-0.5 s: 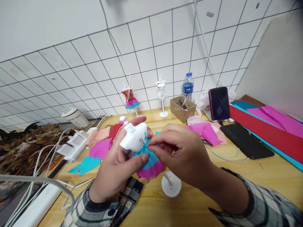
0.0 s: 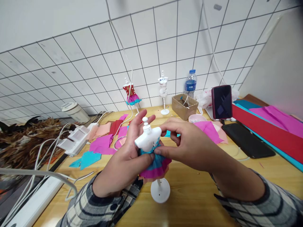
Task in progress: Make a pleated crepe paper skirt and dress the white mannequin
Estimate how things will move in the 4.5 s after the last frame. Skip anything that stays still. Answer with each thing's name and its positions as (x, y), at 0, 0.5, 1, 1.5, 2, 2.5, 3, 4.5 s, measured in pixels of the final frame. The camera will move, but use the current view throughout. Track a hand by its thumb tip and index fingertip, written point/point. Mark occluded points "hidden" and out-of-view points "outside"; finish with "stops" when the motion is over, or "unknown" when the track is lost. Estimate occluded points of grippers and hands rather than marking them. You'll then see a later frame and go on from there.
white mannequin with layered pleated skirt: (152, 156) (154, 155) (166, 135) (164, 134) (171, 131) (165, 140) (162, 145) hidden
left hand: (155, 153)/(145, 111) (161, 152)/(145, 110) (161, 148)/(159, 129) (160, 149)/(171, 151) (154, 143)/(159, 138) (152, 137)/(148, 135) (159, 142)/(154, 133) (156, 152)/(158, 136)
right hand: (156, 147)/(156, 138) (159, 145)/(158, 146) (168, 130)/(169, 129) (166, 128)/(165, 127) (172, 127)/(167, 122) (167, 133)/(164, 131) (162, 139)/(158, 130) unknown

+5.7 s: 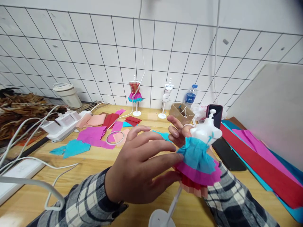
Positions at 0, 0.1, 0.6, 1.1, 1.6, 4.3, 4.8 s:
white mannequin with layered pleated skirt: (198, 154) (198, 155) (195, 158) (164, 147) (157, 150) (130, 163) (132, 165)
left hand: (179, 170)/(183, 160) (179, 168)/(184, 160) (166, 158)/(173, 158) (166, 150)/(164, 138) (156, 144)/(155, 143) (141, 142)/(139, 156) (142, 148)/(142, 151)
right hand: (195, 133)/(185, 141) (197, 134)/(183, 141) (195, 137)/(184, 143) (168, 151)/(163, 139) (158, 146)/(159, 132) (142, 154)/(147, 140) (144, 153)/(152, 141)

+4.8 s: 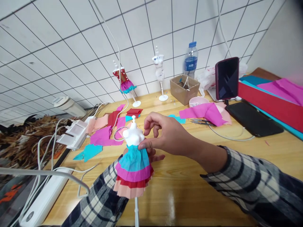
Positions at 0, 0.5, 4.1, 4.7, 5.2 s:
white mannequin with layered pleated skirt: (134, 160) (139, 156) (133, 146) (154, 145) (156, 143)
right hand: (137, 148)/(146, 132) (142, 143)/(150, 129) (142, 154)/(135, 141) (165, 147)/(159, 135) (168, 143)/(164, 132)

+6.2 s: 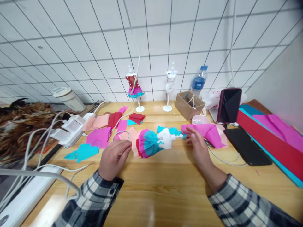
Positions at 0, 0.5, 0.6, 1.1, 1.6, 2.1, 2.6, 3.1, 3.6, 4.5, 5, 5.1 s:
white mannequin with layered pleated skirt: (151, 143) (145, 130) (146, 126) (143, 129) (151, 144) (140, 149) (138, 156) (134, 158) (129, 161) (144, 148) (148, 144) (146, 132)
left hand: (129, 147)/(133, 146) (142, 150)/(146, 157) (146, 147)/(149, 154) (148, 147)/(146, 150) (157, 168)/(155, 168) (134, 148)/(135, 122) (137, 145)/(130, 132) unknown
right hand: (190, 134)/(186, 128) (176, 144)/(174, 136) (178, 143)/(176, 136) (170, 134)/(166, 134) (153, 156)/(150, 163) (154, 163)/(150, 168) (151, 168)/(148, 172) (155, 162)/(149, 162) (147, 163)/(146, 165) (165, 156)/(161, 161) (173, 146)/(165, 134) (174, 145)/(168, 129)

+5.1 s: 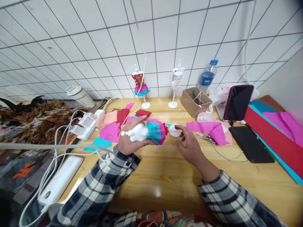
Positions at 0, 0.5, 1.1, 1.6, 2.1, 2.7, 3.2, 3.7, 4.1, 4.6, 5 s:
white mannequin with layered pleated skirt: (153, 131) (163, 160) (157, 151) (144, 148) (147, 153) (146, 154) (145, 154) (146, 155) (147, 155) (148, 154) (145, 147)
left hand: (158, 146)/(153, 124) (160, 173)/(154, 160) (160, 171)/(147, 150) (142, 157)/(130, 160) (144, 164)/(136, 167) (142, 162)/(133, 166) (142, 162)/(133, 165) (144, 163)/(134, 167) (143, 163)/(133, 167) (145, 162)/(135, 165) (135, 151)/(133, 143)
right hand: (178, 142)/(173, 127) (179, 140)/(171, 139) (182, 140)/(174, 137) (159, 170)/(162, 153) (154, 162)/(157, 158) (153, 166)/(154, 155) (159, 163)/(158, 160) (157, 160)/(159, 154) (156, 162)/(158, 156) (156, 162)/(163, 156) (177, 155)/(176, 145)

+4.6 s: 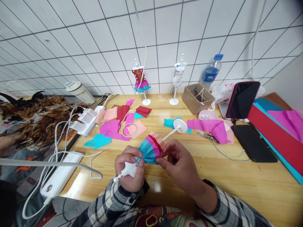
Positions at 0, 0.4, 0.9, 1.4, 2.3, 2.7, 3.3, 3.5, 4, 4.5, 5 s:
white mannequin with layered pleated skirt: (148, 151) (144, 144) (156, 145) (157, 145) (157, 145) (157, 145) (155, 145) (157, 144) stops
thin white tape roll: (130, 130) (130, 130) (130, 130) (130, 130) (128, 130) (122, 128) (112, 132) (140, 148) (151, 150) stops
left hand: (144, 159)/(134, 162) (134, 148)/(133, 140) (146, 141)/(146, 134) (139, 146)/(145, 144) (129, 137)/(128, 137) (127, 134)/(126, 134) (124, 139)/(123, 135) (148, 157)/(154, 154) (156, 163)/(161, 160) (157, 163)/(161, 159) (153, 164)/(157, 160)
right hand: (155, 159)/(163, 154) (177, 153)/(176, 142) (185, 150)/(175, 145) (183, 148)/(176, 144) (181, 147)/(176, 142) (181, 148)/(176, 143) (175, 156)/(170, 152) (160, 164)/(159, 156) (159, 163)/(159, 158) (163, 160)/(163, 162) (160, 163)/(159, 156)

